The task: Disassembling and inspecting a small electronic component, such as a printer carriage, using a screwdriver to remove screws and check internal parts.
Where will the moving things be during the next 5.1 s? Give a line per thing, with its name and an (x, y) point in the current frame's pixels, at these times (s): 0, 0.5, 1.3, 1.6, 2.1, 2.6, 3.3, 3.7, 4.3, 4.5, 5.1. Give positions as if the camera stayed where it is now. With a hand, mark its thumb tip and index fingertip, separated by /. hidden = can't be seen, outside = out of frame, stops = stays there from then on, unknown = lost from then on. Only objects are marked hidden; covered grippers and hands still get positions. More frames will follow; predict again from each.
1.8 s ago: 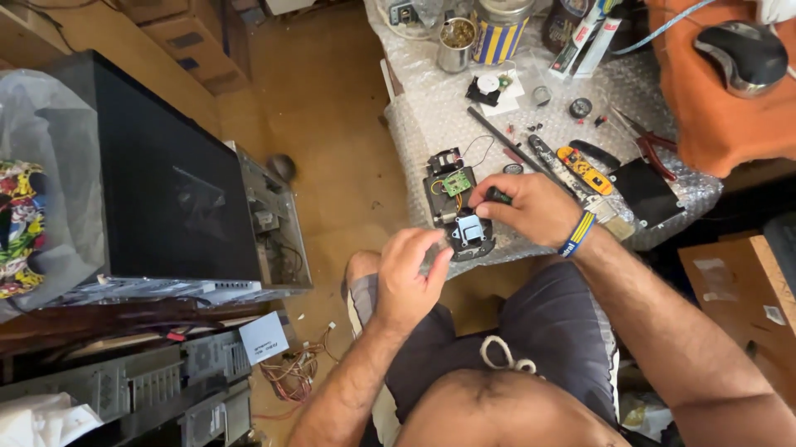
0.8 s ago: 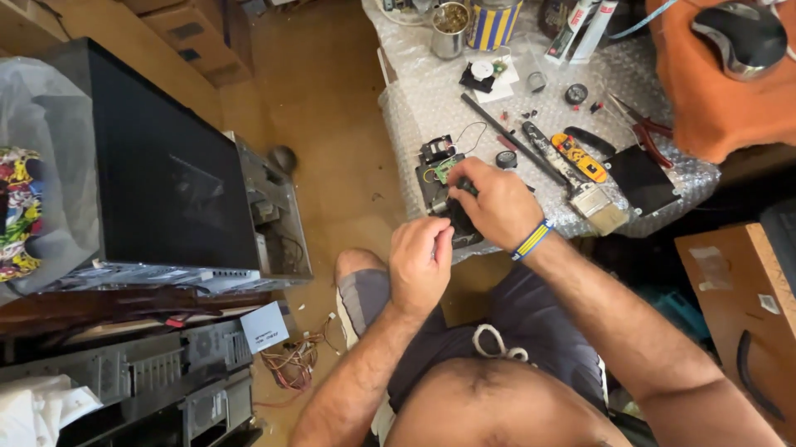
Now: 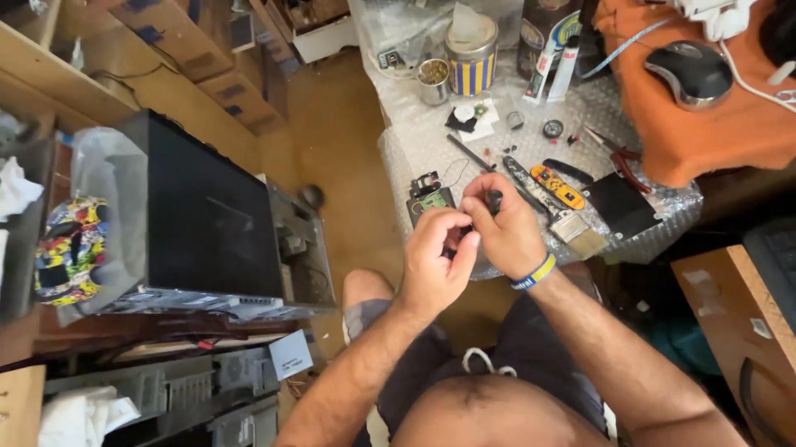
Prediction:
black toy car chassis with green circuit board: (432, 207) (432, 207) (432, 207) (432, 207) (431, 218) (430, 216) (430, 219) (446, 218) (443, 223) (448, 223) (456, 229)
small black plastic cover plate: (458, 235) (421, 158) (425, 149) stops
black-handled screwdriver: (493, 200) (520, 242) (506, 281) (503, 274) (499, 266) (494, 264) (509, 278) (529, 253) (537, 263) (546, 269) (541, 284)
black toy car wheel: (462, 243) (462, 243) (462, 243) (462, 243) (465, 243) (462, 241) (471, 249) (489, 254) (489, 255) (494, 264) (496, 266)
left hand: (468, 230)/(467, 223) (417, 156)/(417, 144) (391, 235)/(392, 225) (422, 271)/(420, 256) (428, 267)/(432, 260) (432, 249)/(433, 232) (441, 264)/(430, 233) (453, 266)/(440, 234) (458, 271)/(442, 237) (459, 268)/(445, 233) (466, 273)/(452, 237)
right hand: (472, 202)/(469, 195) (495, 245)/(490, 239) (483, 280)/(478, 275) (482, 268)/(475, 277) (476, 261)/(474, 273) (471, 261)/(472, 275) (482, 277)/(480, 288) (507, 248)/(494, 250) (508, 263)/(500, 247) (513, 272)/(504, 251) (484, 307)/(503, 256)

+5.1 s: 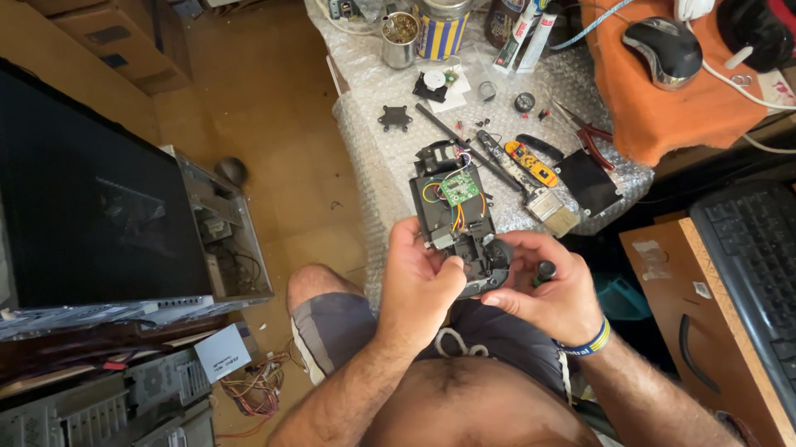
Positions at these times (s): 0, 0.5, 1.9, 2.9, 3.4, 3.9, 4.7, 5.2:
black toy car chassis with green circuit board: (455, 214) (457, 218) (463, 233) (458, 234) (460, 232) (463, 233) (464, 233) (469, 230)
black-handled screwdriver: (545, 271) (540, 276) (556, 263) (558, 256) (553, 262) (548, 265) (546, 283) (564, 267)
black toy car wheel: (499, 253) (496, 260) (503, 276) (511, 265) (500, 272) (498, 274) (500, 269) (510, 266)
left hand: (457, 261)/(439, 221) (456, 266)/(441, 225) (466, 292)/(445, 248) (464, 294)/(440, 247) (467, 295)/(440, 246) (468, 295)/(442, 250) (470, 295)/(445, 248) (474, 297)/(447, 247)
right hand: (483, 298)/(500, 242) (483, 300)/(498, 250) (523, 278)/(520, 270) (531, 263)/(514, 256) (517, 264)/(515, 271) (512, 275)/(507, 266) (511, 279)/(517, 263) (518, 277)/(536, 278)

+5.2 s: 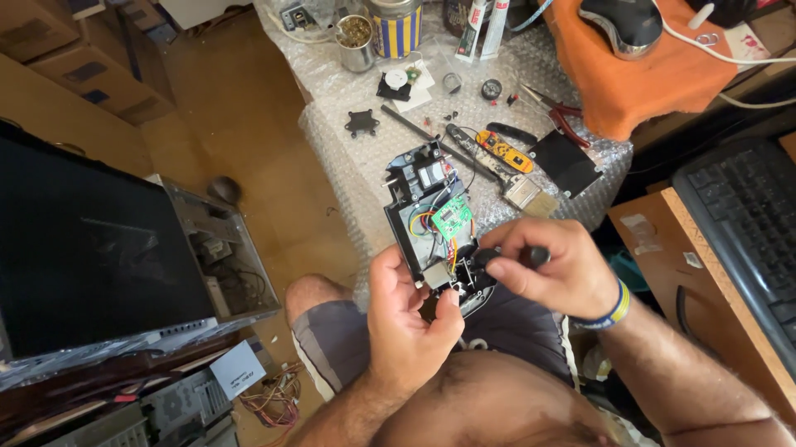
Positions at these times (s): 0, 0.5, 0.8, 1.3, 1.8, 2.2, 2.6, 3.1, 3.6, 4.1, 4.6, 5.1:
black toy car chassis with green circuit board: (434, 230) (438, 224) (436, 211) (432, 200) (433, 202) (444, 205) (448, 208) (445, 215) (449, 210) stops
black-handled screwdriver: (536, 256) (529, 241) (527, 220) (533, 229) (547, 225) (561, 233) (558, 243) (553, 214) (556, 214) (558, 220) (556, 216) (554, 223)
black toy car wheel: (484, 260) (481, 253) (479, 240) (484, 234) (490, 237) (502, 231) (499, 234) (499, 236) stops
left hand: (450, 296)/(418, 248) (452, 286)/(422, 241) (452, 272)/(421, 228) (450, 259)/(418, 217) (454, 267)/(418, 221) (465, 279)/(423, 226) (466, 285)/(427, 235) (472, 290)/(429, 240) (474, 284)/(432, 232) (474, 287)/(435, 235) (474, 288)/(438, 237) (472, 282)/(433, 233)
right hand: (490, 271)/(510, 269) (488, 257)/(501, 254) (487, 239)/(501, 241) (489, 243)/(501, 234) (498, 253)/(509, 242) (506, 245)/(519, 234) (503, 253)/(515, 229) (510, 244)/(495, 219) (510, 246)/(503, 219) (513, 258)/(510, 226) (519, 261)/(512, 228) (514, 252)/(503, 212)

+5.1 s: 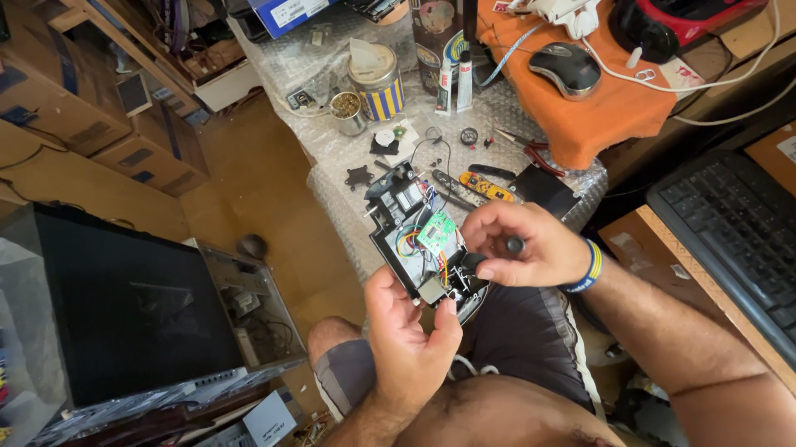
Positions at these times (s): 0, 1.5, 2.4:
black toy car chassis with green circuit board: (423, 243) (429, 246) (392, 242)
left hand: (448, 305)/(409, 264) (448, 311)/(409, 273) (409, 277)/(388, 251)
right hand: (480, 275)/(470, 241) (489, 277)/(487, 260) (490, 240)/(472, 244)

